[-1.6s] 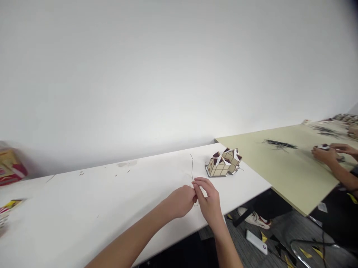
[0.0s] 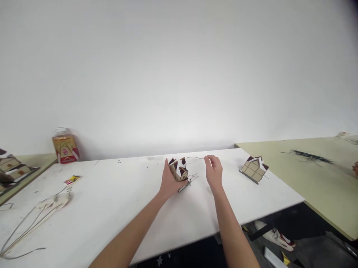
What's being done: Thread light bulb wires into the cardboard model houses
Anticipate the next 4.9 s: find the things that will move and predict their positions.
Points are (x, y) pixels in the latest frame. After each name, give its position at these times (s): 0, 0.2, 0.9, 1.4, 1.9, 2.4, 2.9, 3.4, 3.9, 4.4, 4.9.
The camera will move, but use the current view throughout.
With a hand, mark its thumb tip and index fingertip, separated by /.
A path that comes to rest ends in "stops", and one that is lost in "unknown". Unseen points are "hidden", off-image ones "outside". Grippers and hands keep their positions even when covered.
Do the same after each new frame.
cardboard model house with snowy roof: (183, 172) (168, 174) (156, 172) (157, 173) (158, 175) (158, 176) (159, 176) (159, 176) (158, 175) (157, 171) (156, 171)
light wire with striped awning piece: (206, 170) (200, 175) (182, 170) (184, 171) (187, 172) (187, 171) (187, 172) (187, 171) (189, 172) (193, 169) (177, 172)
right hand: (208, 158)/(206, 160) (196, 150)/(195, 153) (181, 162)/(181, 166) (172, 173)/(170, 177) (172, 174)/(169, 176) (171, 179)/(169, 180) (172, 181)/(168, 179) (165, 180)/(168, 179) (170, 177)/(165, 167) (189, 160)/(180, 157) (176, 166)/(176, 169)

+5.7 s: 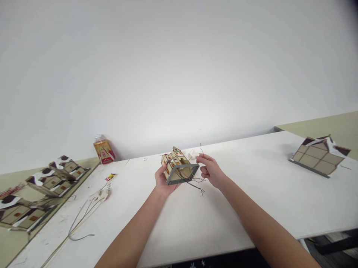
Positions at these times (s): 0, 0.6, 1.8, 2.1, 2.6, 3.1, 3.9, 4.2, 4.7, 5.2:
light wire with striped awning piece: (193, 158) (192, 161) (186, 162) (187, 164) (189, 167) (189, 169) (185, 171) stops
left hand: (168, 164)/(179, 160) (174, 166)/(184, 160) (173, 166)/(183, 158) (173, 170)/(186, 159) (172, 172)/(188, 160) (172, 169)/(183, 159) (185, 170)/(180, 159) stops
right hand: (197, 157)/(200, 160) (197, 157)/(198, 157) (192, 164)/(193, 160) (190, 165)/(190, 160) (190, 162)/(189, 164) (189, 165)/(185, 167) (186, 168)/(191, 158) stops

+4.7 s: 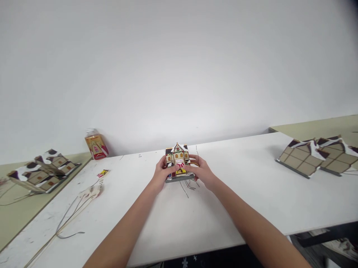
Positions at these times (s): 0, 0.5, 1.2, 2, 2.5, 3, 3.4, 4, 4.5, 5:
cardboard model house with snowy roof: (178, 162) (178, 162) (176, 160) hidden hidden outside outside outside hidden hidden
light wire with striped awning piece: (181, 168) (181, 168) (178, 165) hidden hidden outside outside outside hidden hidden
light wire with striped awning piece: (96, 190) (96, 190) (96, 190) (96, 190) (96, 190) (96, 190) (88, 200) (190, 169) (190, 172) (202, 178)
right hand: (183, 165)/(186, 157) (183, 166)/(186, 157) (186, 162)/(189, 153) (192, 158)/(191, 155) (192, 159)/(190, 157) (195, 157)/(193, 156) (195, 157)/(194, 156) (190, 161)/(187, 161) (188, 159)/(189, 164) (213, 142)/(211, 145)

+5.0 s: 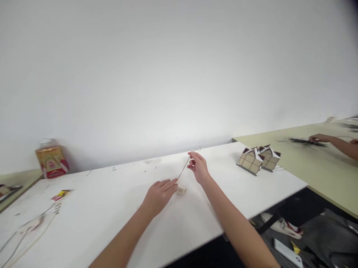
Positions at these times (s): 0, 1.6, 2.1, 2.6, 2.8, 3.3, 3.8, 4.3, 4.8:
cardboard model house with snowy roof: (269, 158) (256, 154) (240, 151) (216, 147) (174, 162) (155, 167) (153, 167) (154, 168) (157, 171)
light wire with striped awning piece: (182, 186) (259, 181) (253, 185) (243, 190) (205, 204) (197, 204) (201, 205) (200, 205) (199, 202)
left hand: (172, 188)/(178, 187) (177, 192)/(183, 184) (177, 193)/(185, 183) (181, 194)/(175, 172) (179, 188)/(157, 165) (163, 175)/(149, 164) (148, 175)/(157, 168) (149, 179)/(158, 169) (151, 186)/(160, 175)
right hand: (191, 153)/(189, 155) (254, 158)/(259, 158) unknown

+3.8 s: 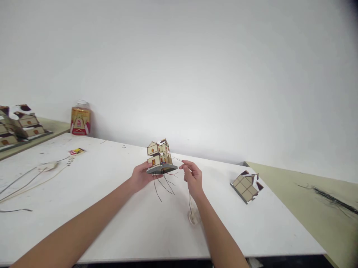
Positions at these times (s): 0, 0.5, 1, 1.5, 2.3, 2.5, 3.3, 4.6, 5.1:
cardboard model house with snowy roof: (160, 157) (161, 158) (162, 161) (163, 164) (165, 164) (167, 166) (170, 178) stops
light wire with striped awning piece: (193, 215) (193, 215) (192, 211) (192, 214) (194, 214) (194, 218) (194, 222) stops
bunch of wires with yellow and red striped pieces: hidden hidden hidden hidden (44, 181) (44, 181) (44, 181) hidden (31, 185)
left hand: (153, 163)/(162, 160) (153, 167)/(163, 161) (152, 174)/(163, 168) (153, 173)/(166, 167) (155, 175)/(167, 169) (156, 176)/(167, 170) (47, 201)/(44, 188) unknown
right hand: (185, 166)/(182, 162) (184, 169)/(180, 167) (187, 168)/(185, 166) (187, 167)/(184, 165) (183, 181)/(175, 175) (178, 188)/(173, 179) (176, 179)/(177, 178) (176, 180)/(175, 181) (176, 180)/(175, 181)

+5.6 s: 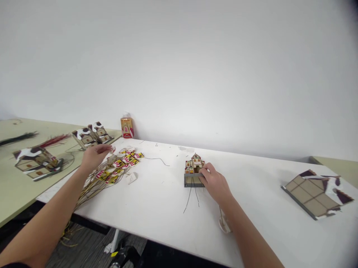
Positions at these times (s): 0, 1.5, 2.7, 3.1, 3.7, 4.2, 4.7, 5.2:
light wire with striped awning piece: (224, 223) (224, 222) hidden hidden hidden (223, 219) (226, 214) (230, 196)
right hand: (203, 175)/(202, 175) (203, 176)/(202, 176) (202, 183)/(197, 176) (200, 184)/(193, 172) (201, 182)/(194, 172) (202, 181)/(195, 172) (204, 190)/(202, 164) (223, 187)/(218, 177)

